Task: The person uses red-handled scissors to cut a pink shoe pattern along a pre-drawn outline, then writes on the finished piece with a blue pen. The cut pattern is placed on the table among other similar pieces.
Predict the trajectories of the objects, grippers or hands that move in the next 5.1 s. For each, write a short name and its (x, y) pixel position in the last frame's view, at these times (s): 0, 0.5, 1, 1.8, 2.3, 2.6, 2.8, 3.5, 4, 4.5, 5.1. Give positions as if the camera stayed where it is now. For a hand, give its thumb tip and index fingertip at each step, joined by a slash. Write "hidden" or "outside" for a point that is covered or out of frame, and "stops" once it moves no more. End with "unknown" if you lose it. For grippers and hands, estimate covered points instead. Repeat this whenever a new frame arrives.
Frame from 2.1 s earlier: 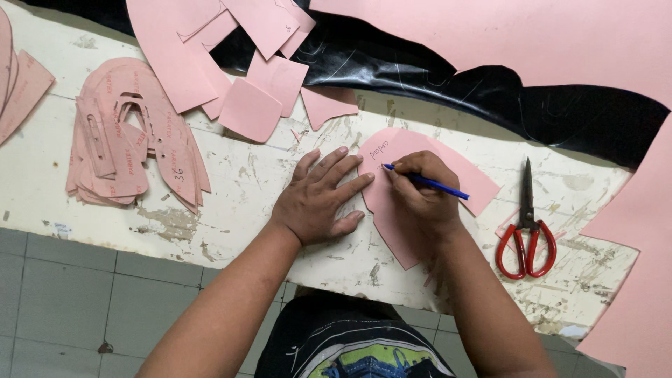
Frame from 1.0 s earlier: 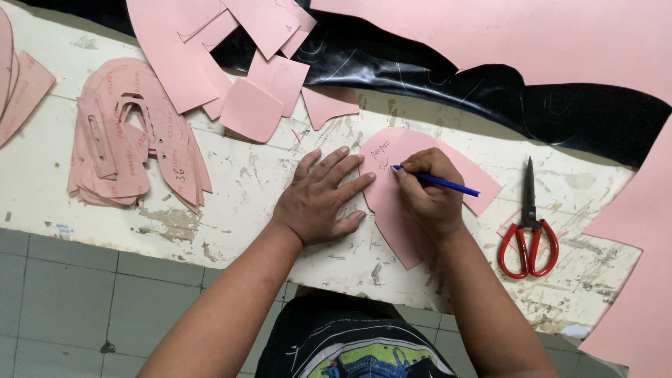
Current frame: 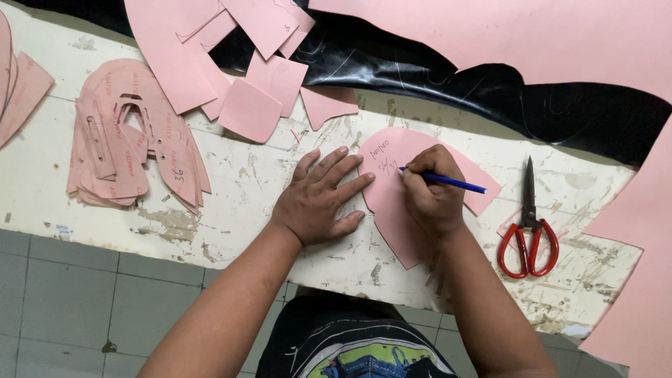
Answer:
blue pen: (442, 180) (489, 159) (604, 207) (435, 177) (418, 182) (419, 184) (423, 185) (426, 185) (444, 176) (434, 179) (433, 177)
pink U-shaped shoe pattern marked 36/37: (413, 173) (411, 177) (467, 161) (409, 194) stops
left hand: (360, 216)/(369, 177) (359, 214)/(367, 177) (357, 209)/(356, 155) (362, 209)/(365, 172) stops
right hand: (408, 171)/(415, 171) (472, 165)/(471, 151) (530, 197)/(542, 197) (412, 175)/(403, 168) (386, 176)/(391, 171) (389, 177)/(393, 173) (391, 177)/(394, 172) (392, 172)/(396, 169) (408, 166)/(412, 161) (400, 169)/(404, 167) (400, 167)/(405, 165)

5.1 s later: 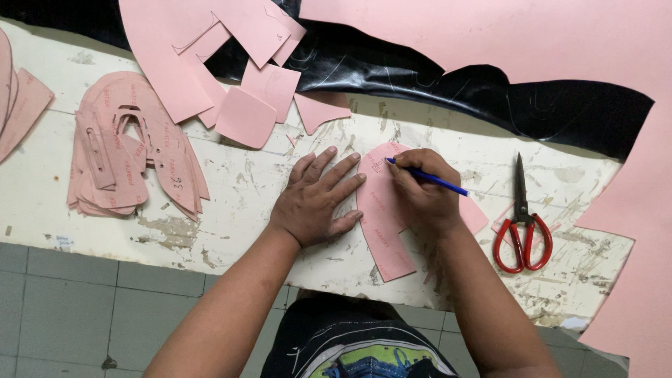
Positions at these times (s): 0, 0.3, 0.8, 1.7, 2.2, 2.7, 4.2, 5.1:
blue pen: (427, 176) (429, 177) (439, 173) (429, 193) (432, 188) (439, 186) (433, 185) (442, 182)
right hand: (394, 168)/(399, 166) (396, 167)/(400, 165) (402, 167)/(405, 162) (397, 184)/(401, 180) (398, 180)/(402, 177) (405, 178)/(409, 174) (398, 177)/(403, 174) (406, 174)/(411, 171)

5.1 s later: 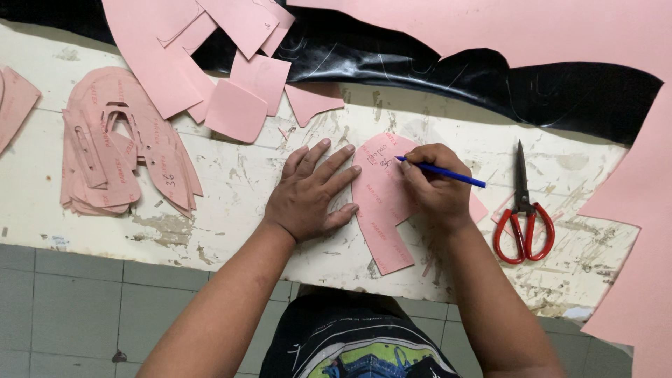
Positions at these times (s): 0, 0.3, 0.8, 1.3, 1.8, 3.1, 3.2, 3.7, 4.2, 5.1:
blue pen: (441, 172) (443, 175) (445, 179) (449, 177) (451, 178) (505, 215) (484, 216) (455, 208) (458, 212) (455, 216)
pink U-shaped shoe pattern marked 36/37: (400, 186) (400, 186) (400, 186) (400, 186) (400, 186) (407, 185) (406, 187) outside (83, 12) outside
left hand: (355, 208)/(355, 170) (354, 207)/(355, 170) (353, 207)/(354, 169) (353, 207)/(353, 170) (352, 207)/(353, 170) (366, 188)/(366, 146) (361, 178)/(368, 160) (71, 46)/(71, 35) (35, 13)/(60, 10) (179, 17)/(102, 4)
right hand: (404, 164)/(409, 162) (407, 176)/(411, 175) (407, 177)/(413, 174) (412, 175)/(418, 173) (416, 175)/(422, 173) (464, 212)/(465, 209) (455, 213)/(453, 210) (430, 210)/(440, 212) (431, 216)/(444, 219) (430, 220)/(442, 222)

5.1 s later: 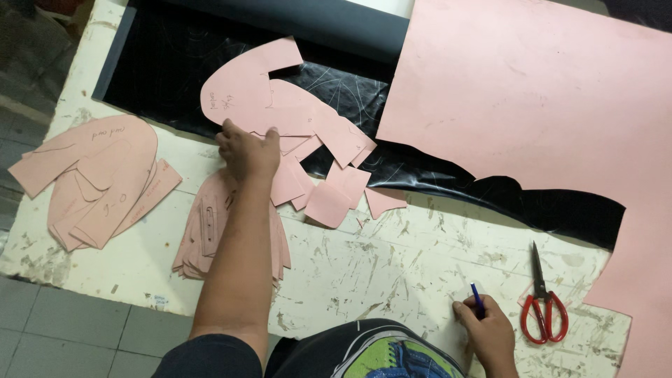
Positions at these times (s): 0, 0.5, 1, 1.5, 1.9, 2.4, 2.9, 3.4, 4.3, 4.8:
blue pen: (477, 299) (474, 300) (469, 303) (467, 301) (504, 304) (487, 290) (458, 269) (455, 265) (460, 273) (458, 273)
pink U-shaped shoe pattern marked 36/37: (257, 100) (258, 98) (260, 97) (303, 148) (427, 248) (432, 245) (440, 246) stops
left hand: (276, 130)/(222, 117) (257, 107)/(188, 62) (264, 121)/(219, 54) (269, 124)/(274, 110) (434, 217)/(455, 203) (383, 271)/(403, 244) (395, 273)/(406, 247) stops
right hand: (456, 302)/(464, 304) (453, 302)/(461, 308) (447, 301)/(456, 305) (446, 302)/(455, 303) (480, 294)/(479, 288) (507, 279)/(467, 271) (434, 254)/(438, 248) (429, 254)/(434, 250) (431, 259)/(438, 257) (431, 258)/(438, 254)

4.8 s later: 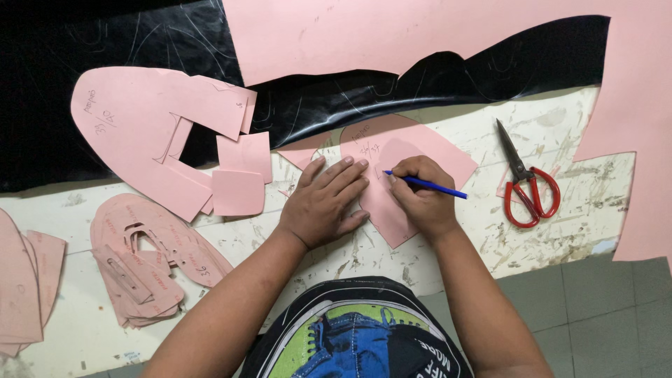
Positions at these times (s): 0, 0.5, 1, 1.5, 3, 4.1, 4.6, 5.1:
blue pen: (425, 184) (427, 183) (428, 187) (430, 186) (485, 218) (424, 193) (432, 197) (432, 196)
pink U-shaped shoe pattern marked 36/37: (395, 164) (395, 164) (395, 164) (395, 164) (459, 143) (405, 178) stops
left hand: (367, 214)/(364, 182) (365, 215)/(362, 183) (366, 215)/(363, 183) (365, 214)/(363, 183) (357, 198)/(352, 156) (361, 203)/(361, 165) stops
right hand: (393, 179)/(397, 174) (394, 178)/(398, 174) (396, 180)/(400, 175) (396, 177)/(403, 173) (475, 215)/(475, 183) (392, 191)/(398, 184) (399, 192)/(407, 188) (398, 191)/(406, 186)

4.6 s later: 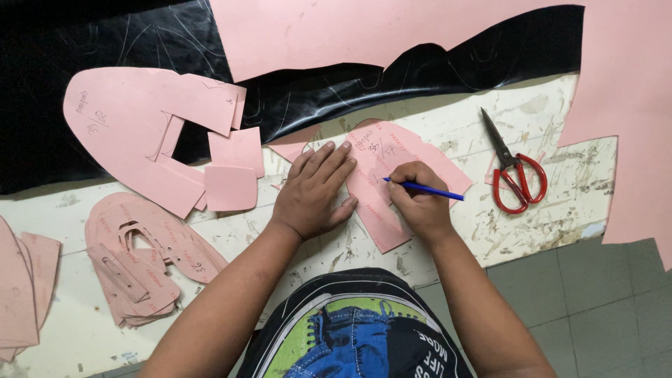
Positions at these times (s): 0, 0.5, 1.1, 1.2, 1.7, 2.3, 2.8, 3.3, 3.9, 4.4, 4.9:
blue pen: (423, 188) (423, 187) (423, 187) (422, 188) (422, 187) (431, 189) (427, 188) (428, 188) (440, 176) (454, 165) (453, 165)
left hand: (354, 198)/(352, 159) (354, 200)/(352, 161) (353, 199)/(351, 162) (354, 199)/(352, 161) (353, 199)/(350, 162) (353, 200)/(350, 163) (352, 200)/(351, 162) (352, 201)/(350, 163) (349, 197)/(347, 161) (226, 144)/(192, 118) (150, 132)/(47, 118)
right hand: (391, 185)/(398, 180) (389, 184)/(397, 179) (389, 182)/(397, 178) (389, 183)/(397, 178) (392, 182)/(397, 178) (399, 182)/(405, 177) (395, 181)/(402, 177) (396, 178)/(403, 173) (425, 189)/(449, 156) (426, 186)/(459, 164) (425, 187)/(459, 163)

